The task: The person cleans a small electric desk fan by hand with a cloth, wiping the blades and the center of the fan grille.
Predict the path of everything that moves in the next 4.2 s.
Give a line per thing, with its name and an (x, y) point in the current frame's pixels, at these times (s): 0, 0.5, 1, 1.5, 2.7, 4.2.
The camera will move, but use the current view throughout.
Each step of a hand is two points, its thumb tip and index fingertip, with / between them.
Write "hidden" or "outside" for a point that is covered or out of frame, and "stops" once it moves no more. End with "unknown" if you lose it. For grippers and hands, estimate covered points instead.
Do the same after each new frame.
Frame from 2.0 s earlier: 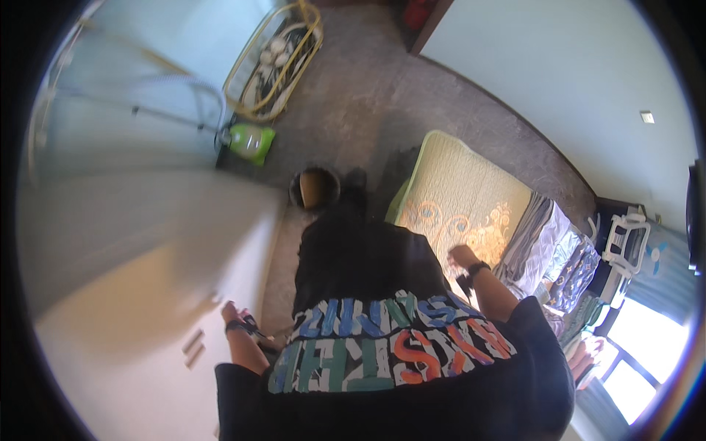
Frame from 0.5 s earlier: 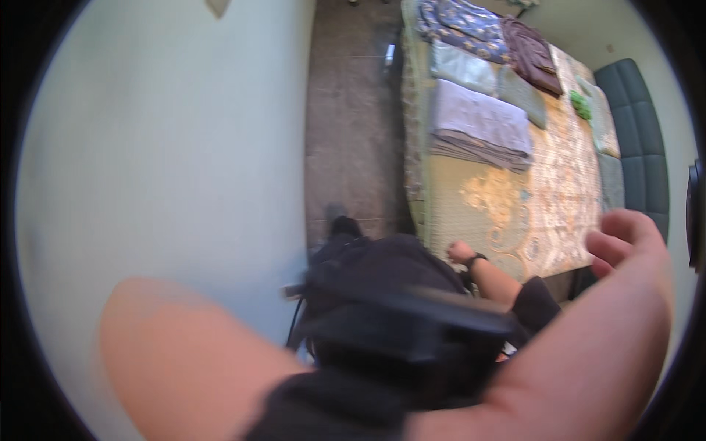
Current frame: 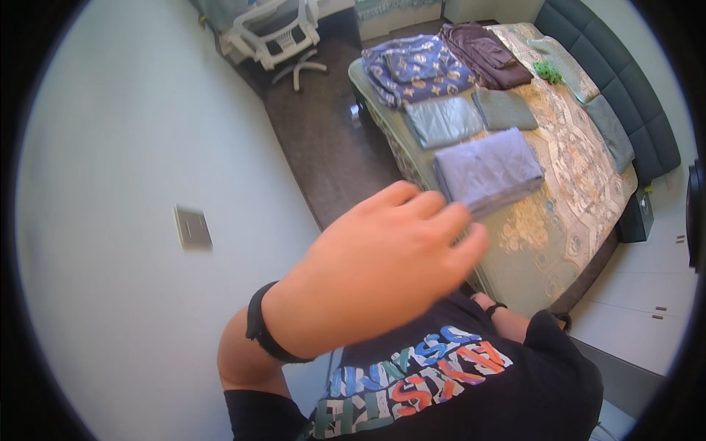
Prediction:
left hand: (441, 262)/(456, 238) (279, 199)/(277, 193) (264, 126)/(265, 126) (271, 27)/(273, 27) (279, 18)/(283, 15) outside
right hand: (463, 303)/(466, 302) (396, 144)/(397, 147) (372, 92)/(372, 97) (349, 38)/(350, 42) outside (352, 2)/(346, 0)

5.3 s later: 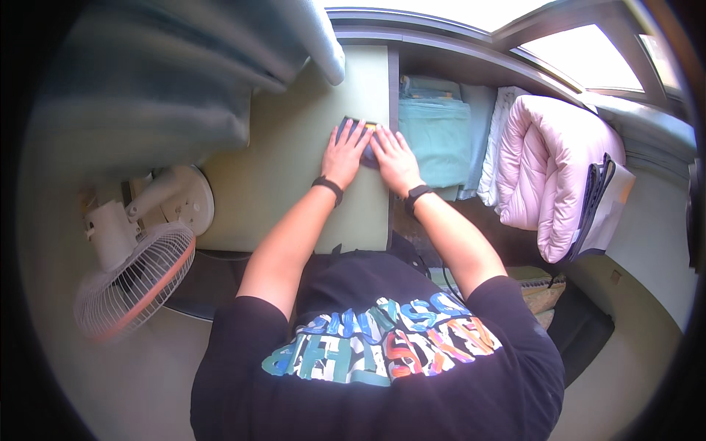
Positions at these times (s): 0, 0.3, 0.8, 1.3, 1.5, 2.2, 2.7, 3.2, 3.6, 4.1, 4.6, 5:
gray and yellow cleaning cloth: (362, 142) (352, 81) (275, 93) (291, 184) (302, 213) (334, 221) (327, 192) (317, 167) (322, 180) (338, 213) (353, 235) (353, 243)
pale green desk mat: (303, 171) (303, 171) (303, 171) (303, 171) (303, 171) (303, 171) (297, 161) (290, 152) (289, 158) (304, 191) stops
left hand: (358, 151)/(370, 129) (349, 88)/(359, 71) (279, 106)/(281, 88) (309, 193)/(304, 169) (317, 216)/(314, 190) (339, 223)/(335, 197) (338, 204)/(332, 175) (338, 190)/(326, 161) (338, 195)/(331, 163) (342, 217)/(340, 187) (341, 224)/(340, 204) (338, 219)/(339, 204)
right hand: (383, 156)/(373, 136) (373, 95)/(363, 77) (296, 100)/(287, 85) (322, 188)/(311, 170) (333, 211)/(322, 193) (340, 227)/(341, 202) (336, 208)/(337, 179) (334, 191)/(332, 163) (337, 196)/(335, 166) (348, 221)/(344, 192) (366, 220)/(364, 204) (371, 210)/(366, 213)

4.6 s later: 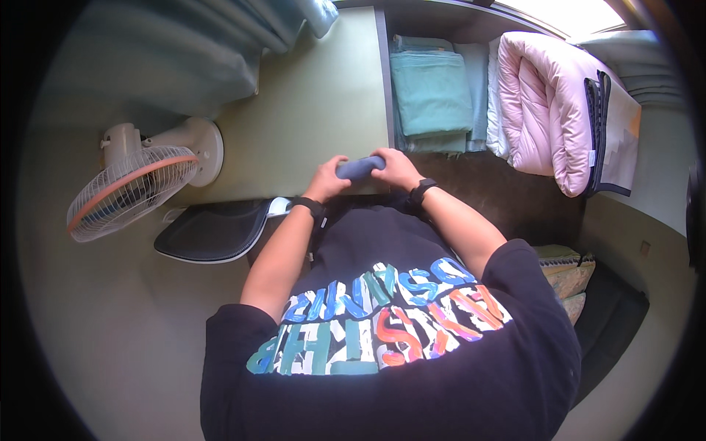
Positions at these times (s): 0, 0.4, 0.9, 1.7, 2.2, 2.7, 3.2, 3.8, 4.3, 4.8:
gray and yellow cleaning cloth: (360, 168) (357, 162) (346, 149) (340, 142) (333, 143) (326, 142) (296, 156) (295, 151) (330, 145) (339, 100)
left hand: (349, 180)/(347, 159) (343, 161)/(344, 150) (343, 162)/(342, 134) (327, 157)/(332, 134) (254, 141)/(260, 136) (274, 131)/(279, 127) (269, 142)/(272, 132) (268, 152)/(270, 147) (308, 143)/(306, 130) (325, 103)/(320, 84)
right hand: (376, 173)/(373, 157) (380, 151)/(375, 160) (349, 165)/(352, 134) (350, 145)/(350, 131) (403, 113)/(396, 113) (363, 116)/(357, 110) (325, 152)/(317, 129) (325, 142)/(320, 132) (343, 149)/(344, 126) (359, 99)/(362, 88)

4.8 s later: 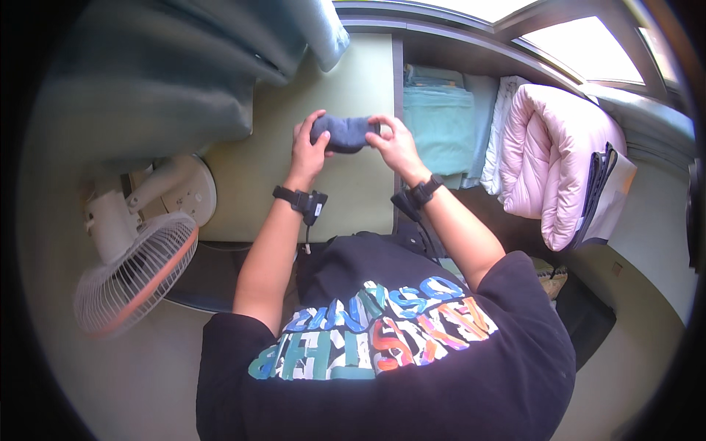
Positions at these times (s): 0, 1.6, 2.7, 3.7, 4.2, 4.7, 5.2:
gray and yellow cleaning cloth: (344, 133) (359, 200) (529, 189) (597, 154) (625, 148) (630, 168) (608, 161)
left hand: (328, 134)/(323, 112) (354, 205)/(357, 195) (534, 178)/(533, 163) (593, 137)/(592, 152) (628, 137)/(624, 137) (634, 162)/(631, 159) (607, 155)/(600, 154)
right hand: (367, 136)/(370, 121) (364, 205)/(364, 197) (532, 198)/(523, 192) (602, 156)/(603, 160) (628, 151)/(624, 151) (630, 168)/(625, 169) (618, 160)/(612, 165)

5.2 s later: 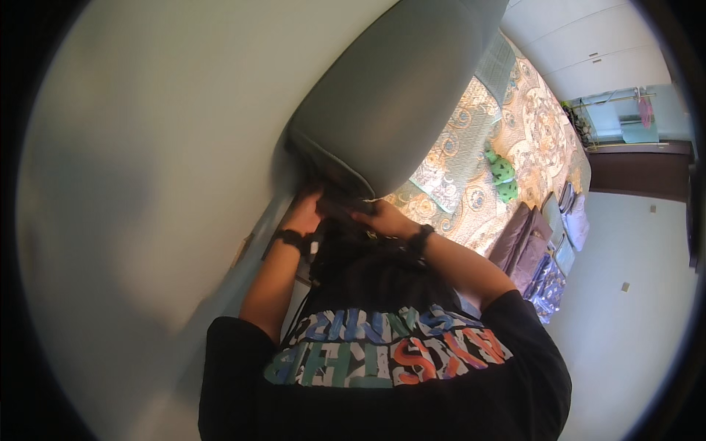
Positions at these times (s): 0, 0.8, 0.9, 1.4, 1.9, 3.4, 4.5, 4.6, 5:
gray and yellow cleaning cloth: (343, 206) (405, 162) (409, 145) (397, 97) (446, 23) (384, 263) (441, 234) (442, 236) (458, 263)
left hand: (314, 187)/(309, 185) (368, 220)/(335, 183) (381, 211)/(344, 200) (415, 221)/(401, 220) (426, 236)/(412, 227) (410, 296)/(411, 311) (441, 273)/(444, 262) (431, 246)/(440, 240) (459, 267)/(459, 242)
right hand: (353, 217)/(359, 212) (425, 188)/(424, 155) (425, 175)/(424, 140) (423, 116)/(403, 93) (461, 29)/(452, 14) (408, 274)/(397, 259) (445, 242)/(441, 225) (444, 242)/(442, 226) (459, 276)/(457, 263)

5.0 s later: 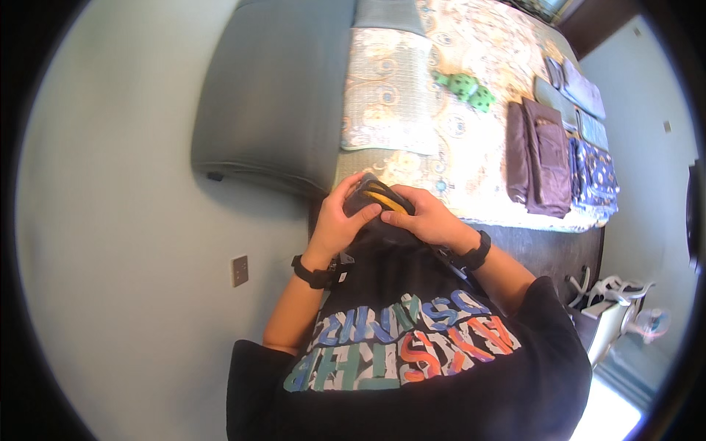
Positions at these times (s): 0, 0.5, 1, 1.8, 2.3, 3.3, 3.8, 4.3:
gray and yellow cleaning cloth: (376, 202) (503, 226) (563, 241) (624, 262) (640, 238) (656, 278) (661, 289) (648, 289)
left hand: (378, 206)/(363, 174) (499, 223)/(502, 208) (559, 241)/(562, 233) (626, 255)/(629, 250) (637, 232)/(637, 230) (658, 271)/(658, 273) (659, 289)/(662, 305) (654, 293)/(660, 302)
right hand: (383, 218)/(381, 203) (508, 233)/(510, 214) (565, 245)/(565, 241) (623, 274)/(623, 274) (646, 246)/(646, 247) (653, 277)/(657, 283) (659, 289)/(662, 290) (646, 286)/(650, 291)

